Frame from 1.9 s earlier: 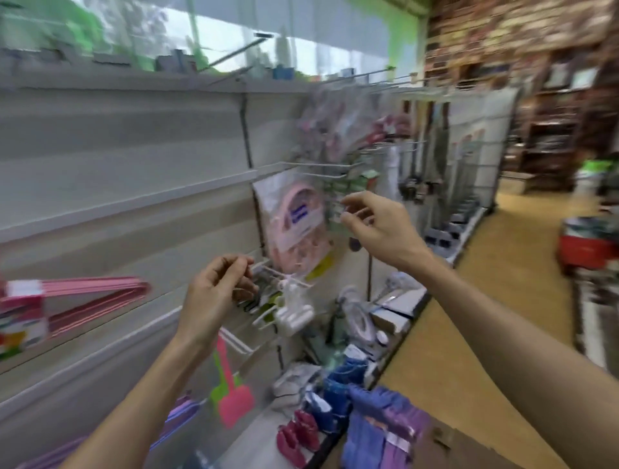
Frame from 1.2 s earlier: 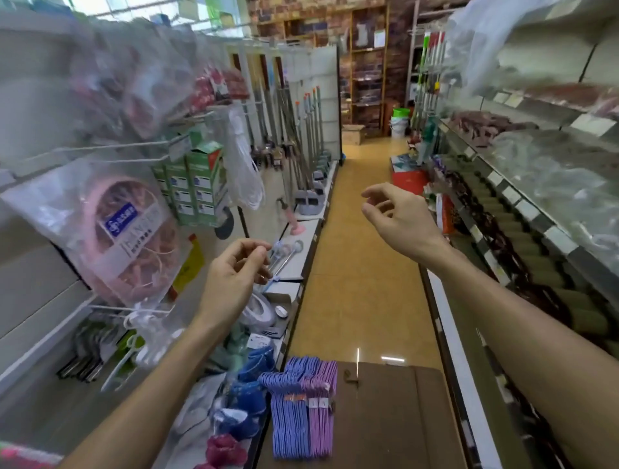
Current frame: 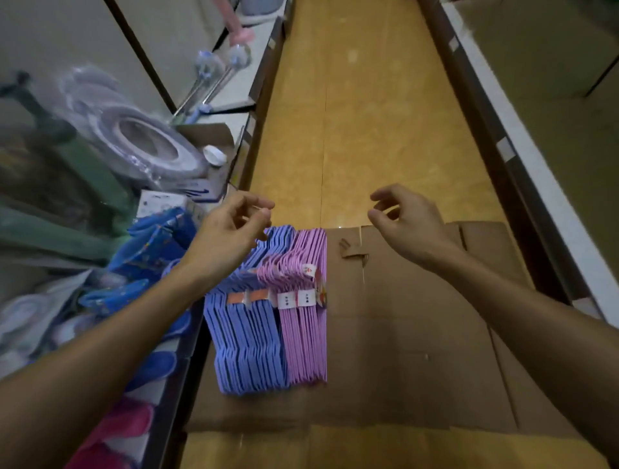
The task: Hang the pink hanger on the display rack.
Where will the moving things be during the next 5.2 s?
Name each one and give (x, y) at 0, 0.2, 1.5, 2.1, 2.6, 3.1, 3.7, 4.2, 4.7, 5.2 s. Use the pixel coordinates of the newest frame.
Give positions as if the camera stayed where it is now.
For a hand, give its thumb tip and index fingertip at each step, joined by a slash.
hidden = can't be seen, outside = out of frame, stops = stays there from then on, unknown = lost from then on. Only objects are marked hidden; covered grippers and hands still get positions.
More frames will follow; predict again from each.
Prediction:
pink hanger bundle: (301, 306) (301, 306) (363, 309) (363, 305) (374, 270) (367, 250) hidden hidden hidden hidden
left hand: (266, 209)/(273, 207) (275, 238)/(279, 237) (350, 278)/(357, 255) (346, 265)/(353, 245) (332, 254)/(331, 253) (292, 208)/(292, 214) unknown
right hand: (371, 205)/(373, 193) (345, 249)/(349, 240) (365, 320)/(367, 312) (369, 325)/(388, 292) (408, 300)/(397, 268) (400, 270)/(394, 261) unknown

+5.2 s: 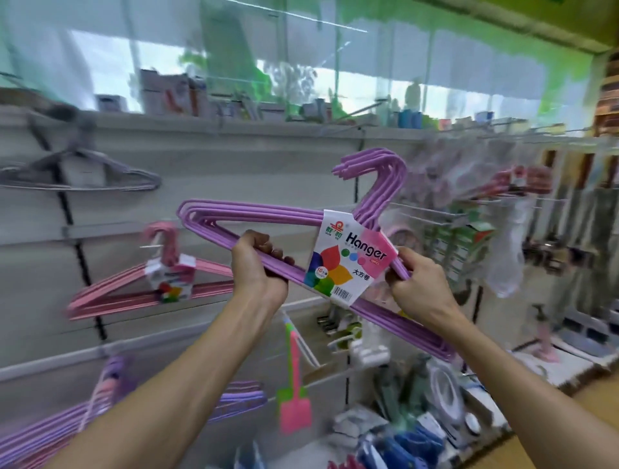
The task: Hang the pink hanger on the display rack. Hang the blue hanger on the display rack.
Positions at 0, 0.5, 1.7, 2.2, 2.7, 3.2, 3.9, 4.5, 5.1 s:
pink hanger bundle: (348, 259) (40, 284) outside outside outside outside outside outside hidden
left hand: (271, 239)/(266, 245) outside outside outside outside outside outside outside (249, 384)/(260, 384)
right hand: (390, 273)/(377, 260) (187, 283)/(165, 272) outside outside outside outside outside (3, 304)/(18, 284) (360, 360)/(373, 347)

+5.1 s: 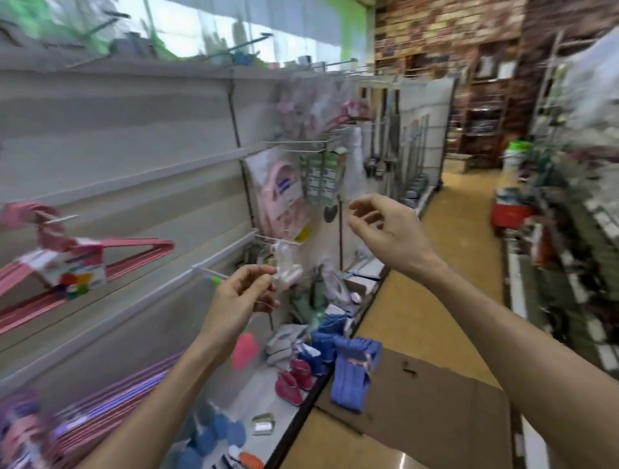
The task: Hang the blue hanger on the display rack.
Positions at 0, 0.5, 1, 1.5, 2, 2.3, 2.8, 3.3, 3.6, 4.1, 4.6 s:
blue hanger bundle with label: (357, 372) (357, 372) (357, 372) (357, 372) (357, 372) (357, 372) (359, 372) (359, 376) (363, 378) (392, 392) (392, 393)
left hand: (266, 280)/(275, 276) (352, 216)/(358, 214) (374, 217)/(380, 216) (373, 245)/(378, 246) (365, 302)/(368, 304) (357, 328)/(361, 329) (356, 344)/(358, 341) (357, 346)/(361, 341) (357, 346)/(362, 340) (382, 359)/(389, 356) (380, 363)/(389, 360)
right hand: (348, 218)/(349, 211) (412, 175)/(414, 171) (427, 199)/(428, 196) (418, 249)/(418, 247) (395, 319)/(395, 318) (385, 348)/(386, 346) (376, 363)/(377, 362) (351, 379)/(354, 379) (355, 377)/(356, 377) (384, 388)/(386, 391) (383, 393)/(387, 389)

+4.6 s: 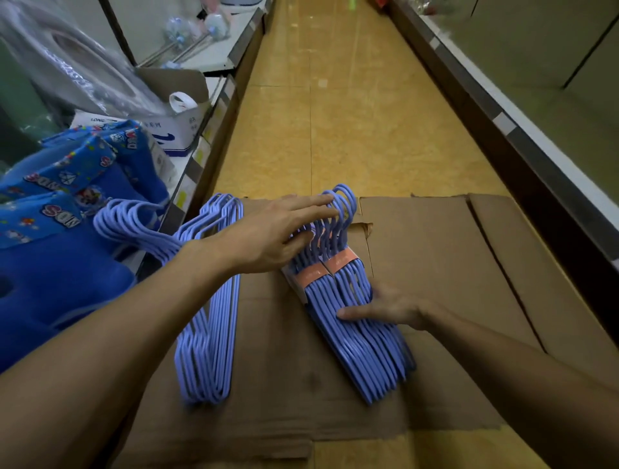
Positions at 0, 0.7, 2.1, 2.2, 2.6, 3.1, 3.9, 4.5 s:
blue hanger bundle with label: (337, 288) (332, 286) (307, 202) (314, 205) (328, 160) hidden hidden hidden
left hand: (308, 231)/(336, 207) (315, 227)/(335, 202) (209, 135)/(211, 161) (215, 138)/(216, 159) (187, 91)/(183, 111) unknown
right hand: (336, 315)/(337, 296) (310, 319)/(368, 274) (367, 244)/(370, 234) (371, 240)/(370, 233) (406, 193)/(393, 173) unknown

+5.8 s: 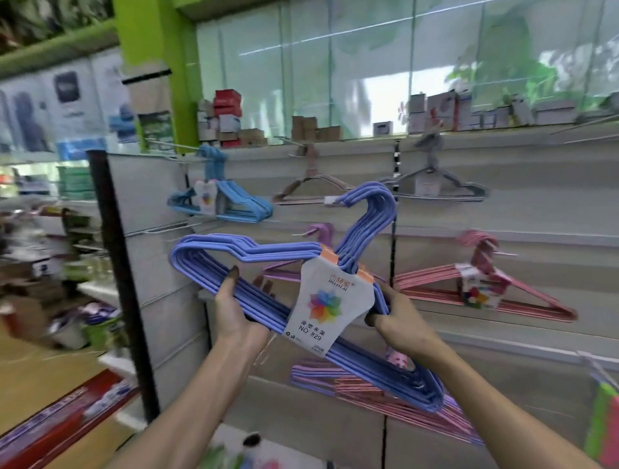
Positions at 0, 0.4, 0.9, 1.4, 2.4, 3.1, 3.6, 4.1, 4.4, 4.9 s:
blue hanger bundle with label: (326, 305) (234, 300) (184, 276) (172, 277) (200, 272) (213, 267) (212, 268) (196, 263) (196, 263) hidden
left hand: (245, 266)/(258, 275) (161, 277)/(172, 284) (123, 266)/(130, 271) (119, 271)/(130, 275) (176, 270)/(179, 270) (190, 265)/(194, 263) (189, 265)/(193, 265) (164, 266)/(165, 266) (201, 268)/(202, 263) (330, 329)/(337, 329)
right hand: (371, 321)/(356, 287) (273, 306)/(262, 278) (219, 278)/(207, 263) (201, 272)/(195, 263) (214, 267)/(215, 255) (223, 264)/(223, 254) (218, 269)/(232, 250) (200, 249)/(211, 239) (221, 236)/(230, 228) (378, 279)/(393, 272)

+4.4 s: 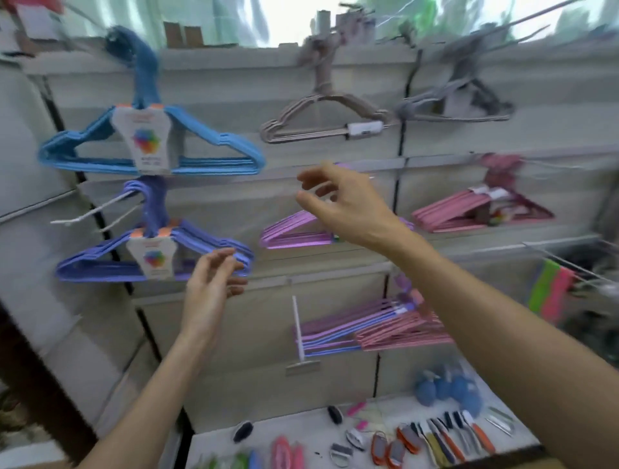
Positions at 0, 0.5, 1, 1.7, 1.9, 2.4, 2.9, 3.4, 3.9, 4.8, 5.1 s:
left hand: (231, 260)/(235, 252) (589, 289)/(601, 286) outside outside outside outside outside outside outside outside outside
right hand: (299, 194)/(299, 180) outside outside outside outside outside outside outside outside outside outside

